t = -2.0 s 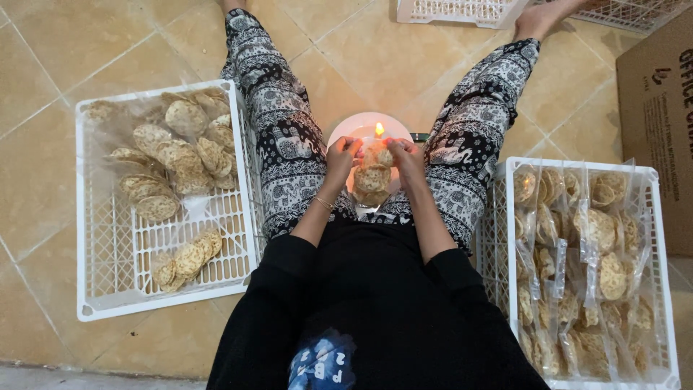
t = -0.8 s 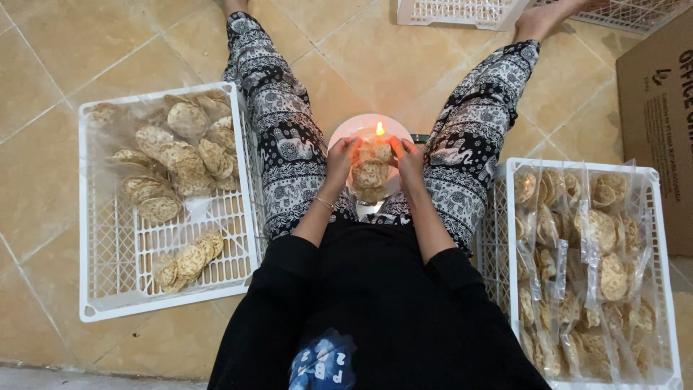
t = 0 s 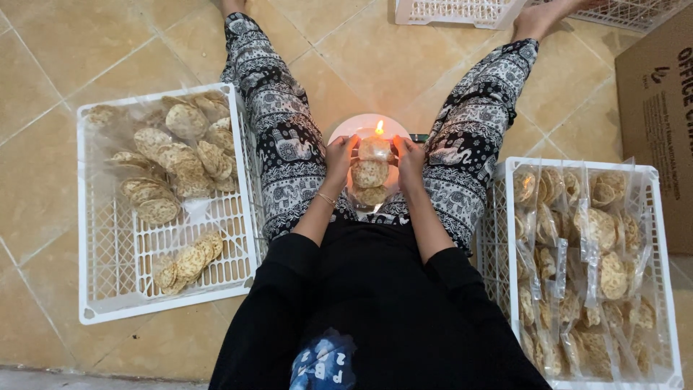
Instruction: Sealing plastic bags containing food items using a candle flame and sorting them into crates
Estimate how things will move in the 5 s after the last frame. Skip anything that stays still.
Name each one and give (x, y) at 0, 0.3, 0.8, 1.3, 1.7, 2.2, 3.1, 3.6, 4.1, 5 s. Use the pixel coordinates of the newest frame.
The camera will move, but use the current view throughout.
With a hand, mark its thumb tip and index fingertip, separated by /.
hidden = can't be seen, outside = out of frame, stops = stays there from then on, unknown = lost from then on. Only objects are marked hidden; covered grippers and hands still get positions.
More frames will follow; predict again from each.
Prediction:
right hand: (394, 135)/(389, 141) (396, 135)/(390, 141) (395, 134)/(389, 140) (395, 135)/(391, 141) (397, 136)/(393, 142) (401, 136)/(396, 142) (386, 137)/(389, 141) (379, 142)/(382, 144) (377, 143)/(380, 145) (384, 141)/(381, 144)

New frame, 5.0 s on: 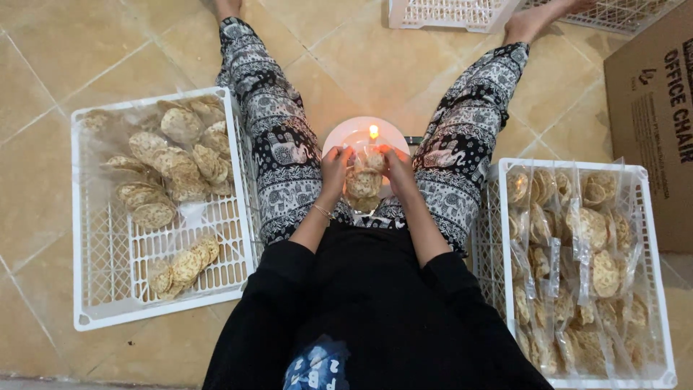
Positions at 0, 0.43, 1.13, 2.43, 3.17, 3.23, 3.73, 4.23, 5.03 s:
left hand: (352, 148)/(351, 154) (350, 144)/(351, 150) (355, 141)/(358, 146) (356, 138)/(359, 142) (360, 137)/(364, 142) (360, 137)/(364, 142) (361, 140)/(366, 141) (360, 143)/(366, 145) (366, 148)/(368, 152)
right hand: (377, 147)/(375, 150) (382, 142)/(377, 148) (389, 140)/(386, 147) (390, 136)/(387, 142) (395, 137)/(391, 142) (395, 137)/(392, 142) (397, 138)/(393, 144) (399, 142)/(396, 145) (382, 148)/(385, 148)

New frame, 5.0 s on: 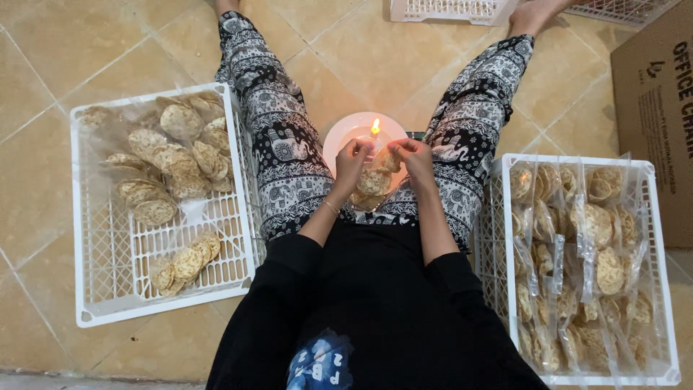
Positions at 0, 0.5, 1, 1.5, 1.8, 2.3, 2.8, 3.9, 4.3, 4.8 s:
right hand: (387, 144)/(389, 144) (392, 143)/(390, 133) (381, 146)/(378, 137) (378, 147)/(385, 146) (379, 146)/(386, 147) (384, 141)/(388, 136) (383, 144)/(386, 142) (399, 134)/(393, 144) (403, 131)/(396, 145) (405, 131)/(398, 140)

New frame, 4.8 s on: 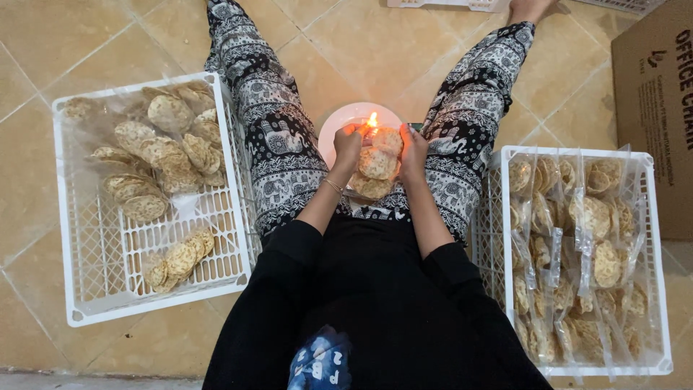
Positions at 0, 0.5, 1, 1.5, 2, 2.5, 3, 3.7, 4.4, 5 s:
clear plastic bag of round crackers: (377, 164) (381, 164) (384, 164) (387, 166) (376, 170) (374, 174) (373, 176) (375, 179) (390, 180) (674, 268)
left hand: (369, 124)/(370, 127) (375, 126)/(375, 127) (384, 128)/(382, 127) (384, 127)/(382, 130) (380, 132)/(380, 136) (381, 137)/(381, 139) (378, 139)/(380, 141) (387, 146)/(387, 149) (373, 143)/(377, 140) (356, 139)/(360, 139)
right hand: (402, 122)/(395, 131) (405, 123)/(397, 132) (411, 125)/(404, 133) (413, 127)/(409, 130) (395, 138)/(393, 123) (384, 141)/(381, 125) (378, 142)/(374, 129) (389, 138)/(389, 127) (402, 175)/(416, 161) outside

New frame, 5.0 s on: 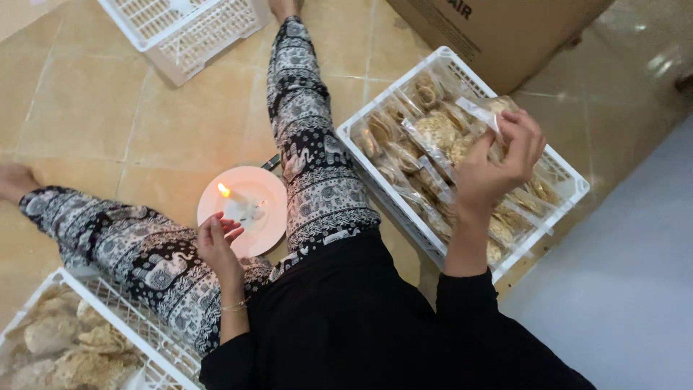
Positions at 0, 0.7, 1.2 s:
clear plastic bag of round crackers: (485, 130) (498, 191) (498, 191)
left hand: (213, 219)/(220, 214) (195, 229)/(201, 223) (198, 240)/(203, 232)
right hand: (490, 120)/(493, 124) (310, 195)/(313, 191) (257, 241)/(262, 240)

